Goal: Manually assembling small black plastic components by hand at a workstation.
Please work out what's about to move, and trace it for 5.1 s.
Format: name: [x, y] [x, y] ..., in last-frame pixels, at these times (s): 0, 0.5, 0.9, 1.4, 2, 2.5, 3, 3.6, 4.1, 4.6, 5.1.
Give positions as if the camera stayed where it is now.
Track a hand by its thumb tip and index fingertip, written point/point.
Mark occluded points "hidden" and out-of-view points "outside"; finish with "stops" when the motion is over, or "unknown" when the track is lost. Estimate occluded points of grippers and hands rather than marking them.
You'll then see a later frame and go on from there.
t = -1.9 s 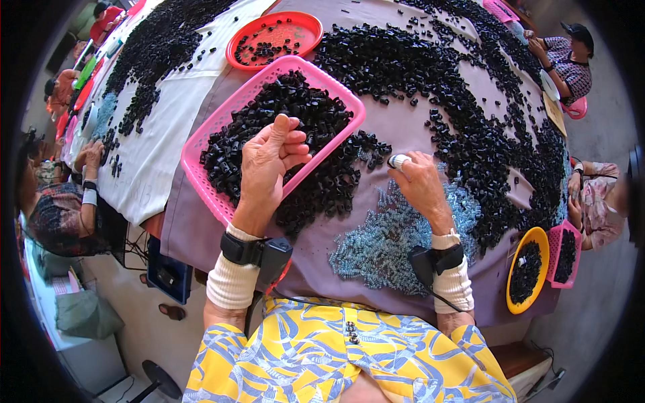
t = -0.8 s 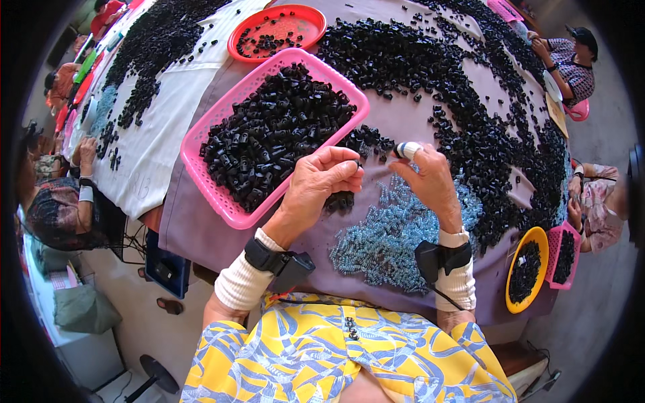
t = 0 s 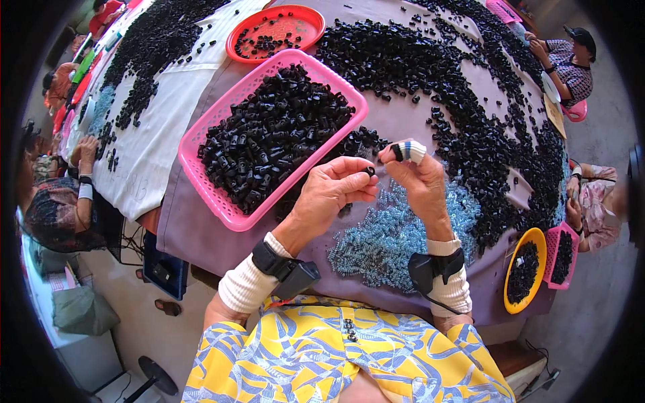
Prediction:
small black plastic socket: [370, 171] [387, 171] [380, 161] [371, 159] [366, 155] [338, 141] [349, 151] [364, 154] [376, 151] [381, 148] [378, 153]
left hand: [363, 174]/[369, 164] [378, 174]/[386, 165] [373, 164]/[379, 157] [364, 160]/[369, 153] [358, 156]/[362, 148] [329, 143]/[334, 137] [341, 154]/[345, 145] [355, 157]/[358, 149] [372, 156]/[374, 144] [375, 154]/[378, 142] [376, 160]/[381, 145]
right hand: [385, 167]/[386, 160] [391, 162]/[389, 155] [385, 161]/[389, 153] [382, 163]/[389, 158] [381, 163]/[385, 158] [365, 172]/[363, 170] [373, 177]/[374, 177] [386, 167]/[390, 152] [388, 161]/[394, 152] [399, 159]/[407, 149] [393, 159]/[402, 154]

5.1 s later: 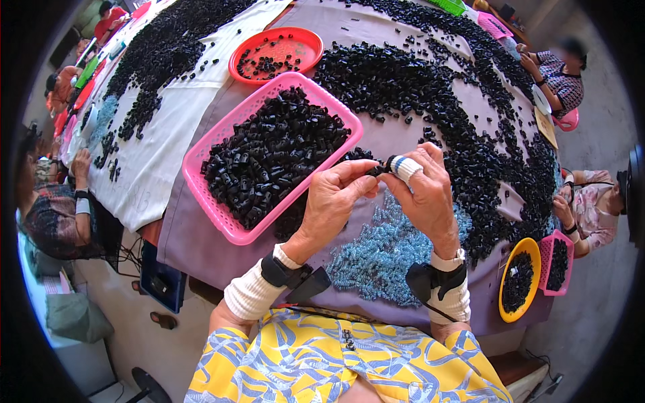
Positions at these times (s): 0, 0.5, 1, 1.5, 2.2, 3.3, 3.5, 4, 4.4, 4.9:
small black plastic socket: [372, 172] [373, 176] [372, 175] [373, 179] [369, 183] [364, 179] [364, 184] [369, 188] stops
small black plastic cap: [380, 170] [381, 173] [379, 173] [379, 177] [375, 181] [369, 178] [370, 182] stops
left hand: [371, 178]/[375, 164] [370, 184]/[377, 169] [371, 182]/[374, 169] [369, 184]/[373, 175] [365, 185]/[370, 178] [359, 184]/[364, 175] [358, 184]/[364, 179] [359, 184]/[366, 182] [358, 185]/[371, 193] [361, 186]/[374, 193]
right hand: [386, 177]/[394, 172] [386, 181]/[393, 174] [387, 181]/[392, 179] [390, 190]/[390, 185] [385, 196]/[384, 189] [375, 190]/[377, 192] [378, 191]/[380, 194] [367, 192]/[378, 187] stops

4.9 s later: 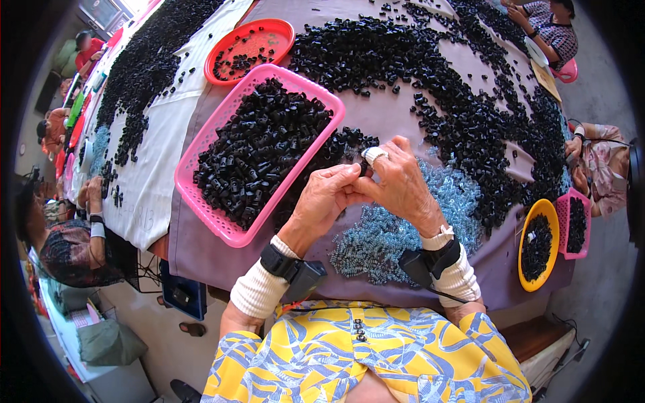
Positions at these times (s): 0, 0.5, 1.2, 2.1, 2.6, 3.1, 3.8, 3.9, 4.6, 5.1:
small black plastic socket: [363, 169] [363, 174] [361, 165] [363, 162] [365, 156] [368, 163] stops
left hand: [351, 168]/[366, 173] [351, 171]/[363, 175] [353, 168]/[360, 162] [354, 162]/[362, 158] [354, 157]/[362, 153] [353, 160]/[369, 169] [359, 160]/[372, 170] [358, 161]/[372, 169] [341, 156]/[363, 172] [342, 159]/[364, 176]
right hand: [360, 178]/[373, 170] [359, 181]/[371, 174] [370, 170]/[375, 167] [374, 165]/[378, 164] [360, 169]/[371, 160] [359, 173]/[377, 165] [360, 174]/[378, 169] [360, 173]/[378, 167] [360, 168]/[377, 162] [364, 170]/[381, 164]

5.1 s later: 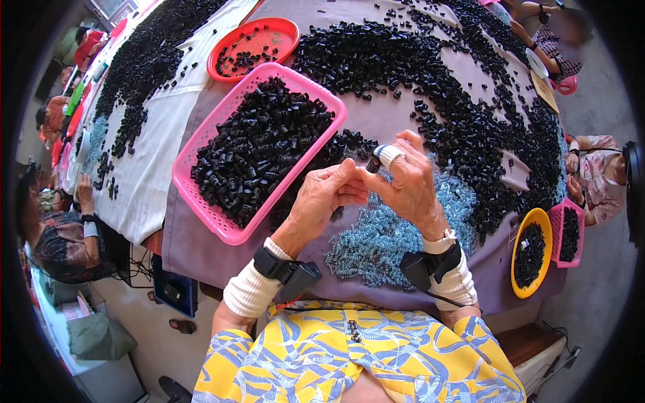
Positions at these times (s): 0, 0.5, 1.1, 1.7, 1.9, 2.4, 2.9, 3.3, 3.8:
small black plastic socket: [371, 168] [372, 188] hidden hidden hidden hidden hidden hidden hidden
small black plastic cap: [375, 161] [371, 182] hidden hidden hidden hidden hidden hidden hidden
small black plastic socket: hidden hidden hidden hidden hidden hidden [339, 171] [344, 175] [347, 185]
left hand: [342, 161]/[364, 179] [360, 185]/[370, 192] [286, 127]/[301, 124] [319, 166]/[329, 163] [329, 168]/[337, 165] [337, 175]/[342, 170] [340, 177]/[342, 168] [346, 182]/[346, 171] [348, 192]/[351, 177]
right hand: [364, 172]/[381, 167] [360, 197]/[373, 183] [388, 161]/[393, 153] [376, 154]/[379, 147] [374, 158]/[378, 150] [370, 169]/[374, 162] [388, 159]/[389, 152] [370, 168]/[373, 161] [356, 186]/[359, 174]

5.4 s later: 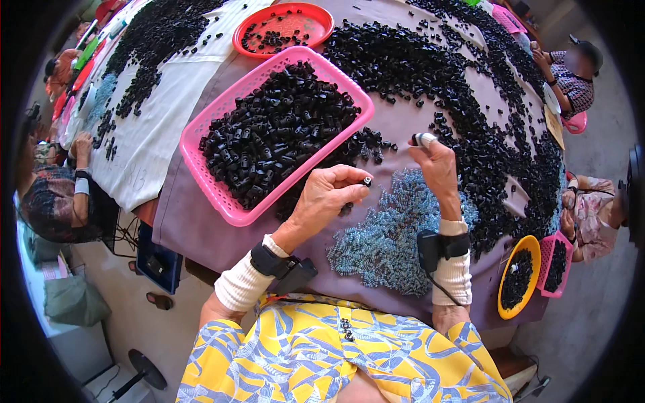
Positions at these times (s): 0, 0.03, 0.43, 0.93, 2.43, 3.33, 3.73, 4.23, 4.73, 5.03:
small black plastic socket: [367, 181] [368, 180] [369, 177] [361, 174] [376, 155] [378, 159] [378, 161] stops
left hand: [366, 192]/[369, 181] [366, 191]/[369, 180] [366, 187]/[369, 176] [359, 182]/[364, 172] [378, 161]/[382, 151] [381, 167]/[383, 153] [380, 170]/[382, 156] [377, 171]/[381, 155] [373, 173]/[376, 155] [372, 173]/[374, 159]
right hand: [409, 150]/[409, 142] [408, 150]/[408, 141] [396, 149]/[401, 144] [370, 184]/[377, 179] [392, 165]/[396, 158] [393, 164]/[401, 157] [391, 168]/[398, 162] [392, 168]/[398, 162] [390, 166]/[395, 165] [388, 168]/[393, 168]

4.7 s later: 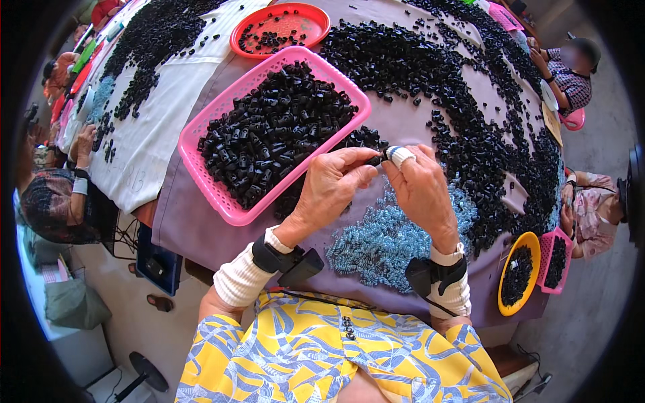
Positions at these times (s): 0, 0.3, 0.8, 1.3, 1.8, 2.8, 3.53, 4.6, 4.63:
small black plastic socket: [374, 160] [373, 163] [373, 172] [374, 177] [374, 174] [377, 167] [381, 168] [374, 175] [374, 176]
small black plastic cap: [382, 157] [381, 159] [379, 170] [380, 174] [381, 174] [383, 165] [386, 162] [375, 169] [375, 170]
left hand: [370, 172]/[373, 154] [369, 172]/[371, 158] [368, 173]/[373, 169] [369, 179]/[374, 174] [371, 180]/[376, 171] [369, 172]/[377, 162] [368, 162]/[381, 173] [364, 165]/[375, 172] [364, 165]/[375, 172]
right hand: [386, 164]/[392, 164] [384, 167]/[389, 167] [386, 178]/[390, 176] [387, 185]/[389, 183] [389, 186]/[390, 182] [384, 175]/[388, 177] [376, 175]/[393, 172] [370, 180]/[381, 177] [369, 181]/[381, 177]

